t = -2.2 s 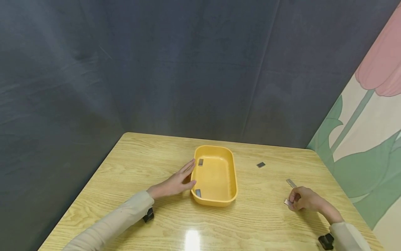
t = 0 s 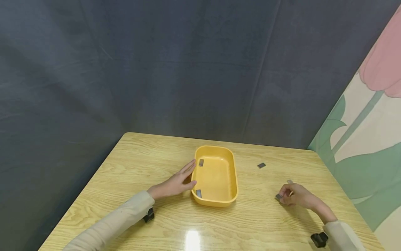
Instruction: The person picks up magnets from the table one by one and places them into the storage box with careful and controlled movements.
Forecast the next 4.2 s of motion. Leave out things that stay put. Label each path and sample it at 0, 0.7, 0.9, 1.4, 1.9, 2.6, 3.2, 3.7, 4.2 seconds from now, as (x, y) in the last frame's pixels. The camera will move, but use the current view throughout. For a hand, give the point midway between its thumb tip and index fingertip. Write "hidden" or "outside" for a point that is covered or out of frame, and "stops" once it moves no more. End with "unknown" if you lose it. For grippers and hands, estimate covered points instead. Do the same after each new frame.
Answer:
small gray rectangular magnet: (279, 198) (278, 196) (278, 195) (277, 193) (273, 191) (268, 188) (267, 186) (266, 185) (261, 183)
right hand: (285, 199) (282, 196) (282, 195) (279, 192) (275, 190) (270, 185) (268, 184) (267, 181) (264, 179)

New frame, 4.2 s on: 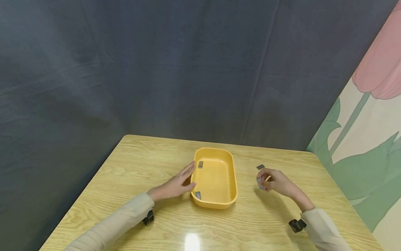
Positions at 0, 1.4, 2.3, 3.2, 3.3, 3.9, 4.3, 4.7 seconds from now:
small gray rectangular magnet: (261, 183) (247, 177) (239, 177) (233, 181) (232, 181) (230, 184) (229, 188) (228, 191)
right hand: (263, 180) (250, 175) (242, 177) (235, 178) (234, 179) (232, 182) (231, 185) (230, 188)

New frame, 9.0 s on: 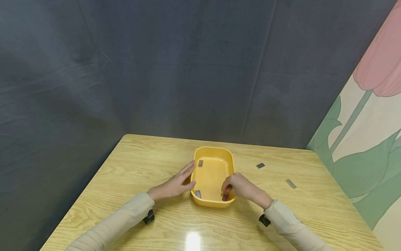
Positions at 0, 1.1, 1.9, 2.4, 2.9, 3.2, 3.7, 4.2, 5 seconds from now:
right hand: (229, 190) (230, 188) (232, 186) (235, 183) (237, 181) (238, 181) (241, 181) (247, 181) (257, 181)

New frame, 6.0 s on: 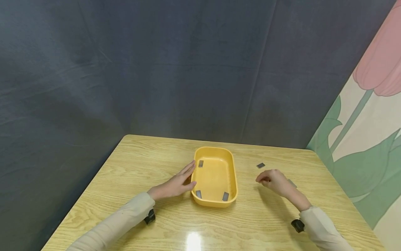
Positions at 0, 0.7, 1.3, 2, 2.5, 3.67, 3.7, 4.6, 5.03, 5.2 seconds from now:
right hand: (263, 182) (266, 182) (271, 181) (275, 181) (282, 180) (276, 169) (276, 169) (266, 169) (265, 171) (265, 172)

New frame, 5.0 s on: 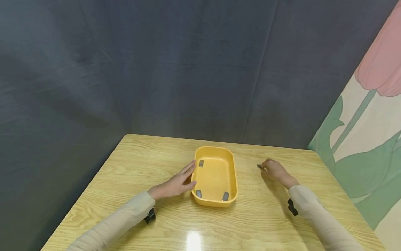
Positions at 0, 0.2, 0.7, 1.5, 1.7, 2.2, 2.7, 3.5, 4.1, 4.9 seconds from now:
small gray rectangular magnet: (260, 166) (260, 167) (261, 169) (262, 173) (262, 172) (260, 174) (259, 173) (253, 169) (247, 166) (237, 162)
right hand: (266, 171) (266, 172) (268, 174) (268, 174) (268, 175) (267, 176) (266, 175) (258, 170) (252, 166) (243, 162)

